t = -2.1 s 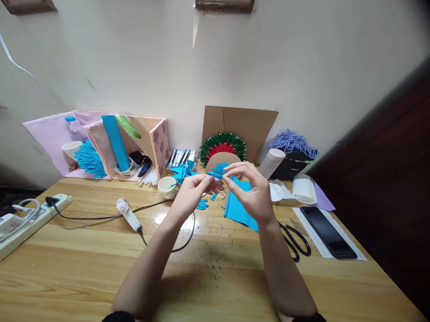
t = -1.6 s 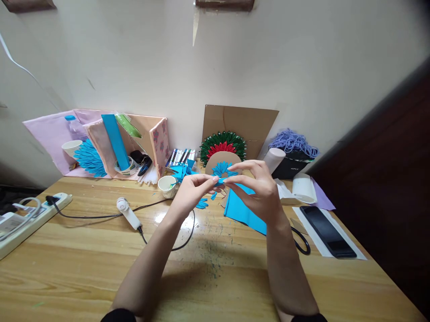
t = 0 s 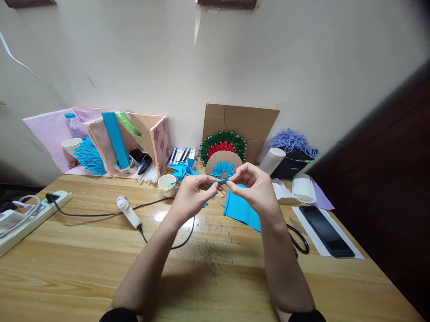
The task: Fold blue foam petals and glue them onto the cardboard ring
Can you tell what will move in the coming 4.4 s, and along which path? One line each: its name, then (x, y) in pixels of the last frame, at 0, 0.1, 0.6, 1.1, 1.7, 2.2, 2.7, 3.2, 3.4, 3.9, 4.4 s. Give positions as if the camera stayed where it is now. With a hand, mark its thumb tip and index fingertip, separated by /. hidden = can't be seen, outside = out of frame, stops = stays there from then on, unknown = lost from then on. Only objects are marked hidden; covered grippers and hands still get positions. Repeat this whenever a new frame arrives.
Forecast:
small folded blue foam petal: (223, 182) (223, 182) (218, 186) (221, 185) (223, 185) (222, 185) (213, 188) (214, 185) (215, 184) (219, 185) (222, 181)
left hand: (221, 185)/(226, 184) (221, 185)/(225, 184) (218, 176)/(227, 191) (222, 182)/(225, 187) (224, 182)/(228, 186) (226, 188)/(227, 190) (220, 191)/(221, 195) (224, 185)/(220, 193) (222, 183)/(220, 189) (223, 187)/(224, 188) (222, 183)/(222, 183)
right hand: (226, 183)/(236, 180) (227, 183)/(237, 179) (229, 186)/(228, 181) (228, 187)/(223, 184) (226, 184)/(226, 183) (227, 185)/(225, 183) (226, 191)/(221, 189) (227, 191)/(222, 187) (223, 189)/(221, 182) (228, 187)/(227, 183) (230, 182)/(226, 183)

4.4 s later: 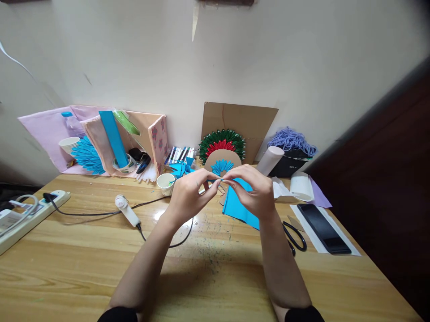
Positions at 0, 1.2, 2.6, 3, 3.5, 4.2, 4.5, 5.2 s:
small folded blue foam petal: (220, 180) (216, 177) (204, 177) (94, 221) (103, 223) (115, 225) stops
white hot glue gun: (126, 209) (126, 209) (126, 209) (126, 209) (129, 205) (137, 223) stops
left hand: (220, 182)/(220, 182) (216, 176)/(213, 179) (201, 182)/(200, 186) (81, 229)/(86, 226) (98, 225)/(102, 225) (110, 226)/(114, 225) stops
right hand: (227, 180)/(224, 181) (219, 178)/(217, 180) (221, 170)/(217, 173) (162, 214)/(163, 214) (127, 216)/(130, 216) (137, 234)/(140, 239) (137, 233)/(140, 240) (137, 233)/(145, 243)

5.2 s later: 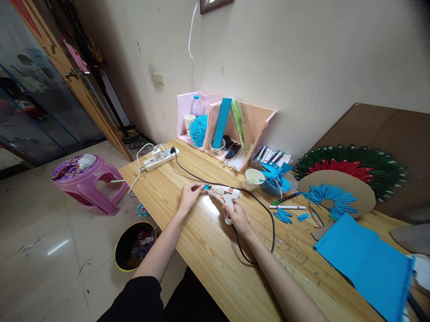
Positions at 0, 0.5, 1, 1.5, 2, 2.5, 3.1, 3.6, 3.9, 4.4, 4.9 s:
small folded blue foam petal: (207, 187) (206, 186) (207, 187) (207, 187) (206, 186) (207, 187) (206, 187) (206, 187) (206, 187) (204, 185) (242, 172)
white hot glue gun: (226, 196) (231, 195) (227, 197) (227, 197) (227, 197) (226, 197) (227, 198) (227, 198) (227, 198) (230, 194) (219, 185)
left hand: (205, 186)/(205, 186) (204, 185)/(205, 185) (204, 186)/(205, 186) (205, 186)/(206, 186) (204, 185)/(205, 186) (204, 185)/(205, 186) (204, 185)/(204, 186) (204, 185)/(205, 186) (204, 185)/(205, 186) (203, 183)/(203, 184) (241, 170)/(237, 174)
right hand: (223, 202)/(226, 214) (227, 202)/(222, 204) (224, 205)/(222, 210) (224, 205)/(226, 214) (223, 204)/(224, 212) (223, 206)/(220, 210) (223, 206)/(222, 212) (223, 206)/(223, 213) (223, 205)/(224, 214) (225, 200)/(222, 203) (214, 188)/(216, 184)

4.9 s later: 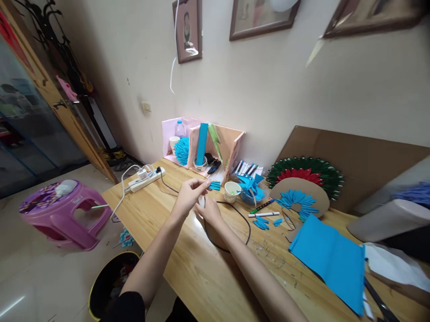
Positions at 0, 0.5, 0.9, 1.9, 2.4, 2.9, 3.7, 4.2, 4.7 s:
small folded blue foam petal: (214, 185) (290, 194) (299, 198) (305, 200) (307, 202) (307, 201) (312, 203) (313, 202) (316, 202)
white hot glue gun: (202, 200) (208, 194) stops
left hand: (213, 183)/(211, 188) (290, 185)/(279, 194) (299, 190)/(287, 197) (303, 194)/(293, 201) (306, 194)/(297, 200) (308, 194)/(298, 201) (313, 197)/(304, 203) (311, 194)/(307, 203) (317, 197)/(310, 205)
right hand: (198, 204)/(200, 200) (304, 211)/(309, 195) (307, 211)/(309, 200) (313, 209)/(316, 202) (314, 210)/(314, 205) (315, 211)/(316, 207) (319, 211)/(322, 207) (322, 212)/(323, 211) (324, 210)/(325, 212)

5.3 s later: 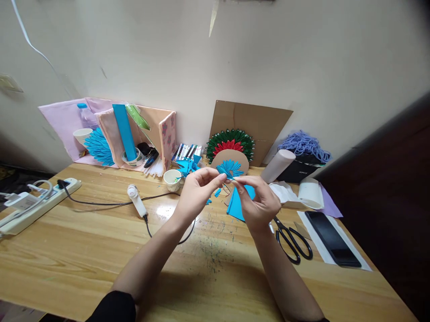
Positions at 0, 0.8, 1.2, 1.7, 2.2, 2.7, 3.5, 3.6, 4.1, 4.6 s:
small folded blue foam petal: (229, 179) (225, 177) (225, 175) (224, 179) (223, 179) (222, 181) (222, 175) (222, 174) (225, 174) (221, 174)
left hand: (229, 176)/(225, 181) (224, 172)/(222, 177) (225, 172)/(221, 179) (223, 173)/(221, 177) (224, 181)/(224, 179) (222, 181)/(221, 182) (220, 171)/(218, 176) (218, 170)/(217, 176) (219, 173)/(220, 171) (215, 172)/(214, 173)
right hand: (234, 182)/(235, 181) (230, 186)/(232, 181) (231, 184)/(231, 181) (232, 184)/(230, 182) (233, 185)/(230, 182) (230, 188)/(225, 184) (234, 183)/(231, 182) (234, 183)/(231, 182) (234, 178)/(232, 179) (231, 181)/(229, 177)

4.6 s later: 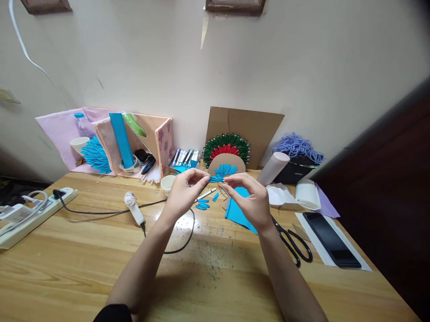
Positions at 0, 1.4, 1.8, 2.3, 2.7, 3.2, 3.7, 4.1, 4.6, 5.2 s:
small folded blue foam petal: (216, 179) (201, 175) (189, 211) (126, 238) (100, 244) (112, 231) (115, 236) stops
white hot glue gun: (133, 207) (133, 207) (133, 207) (133, 207) (130, 211) (150, 214) (152, 214) (149, 217) (142, 228) (142, 229)
cardboard ring with blue petals: (226, 167) (234, 150) (242, 231) (221, 244) stops
left hand: (210, 177)/(210, 178) (197, 174)/(196, 173) (184, 208)/(186, 205) (117, 239)/(121, 228) (94, 247)/(97, 240) (106, 232)/(109, 231) (110, 238)/(114, 236) (110, 239)/(113, 233) (110, 236)/(108, 234) (112, 236)/(110, 235)
right hand: (226, 186)/(224, 182) (253, 151)/(251, 153) (244, 199)/(243, 201) (179, 208)/(177, 208) (130, 221)/(131, 221) (148, 227)/(151, 235) (149, 228)/(151, 235) (147, 231)/(149, 237) (140, 244)/(142, 246) (141, 244)/(145, 248)

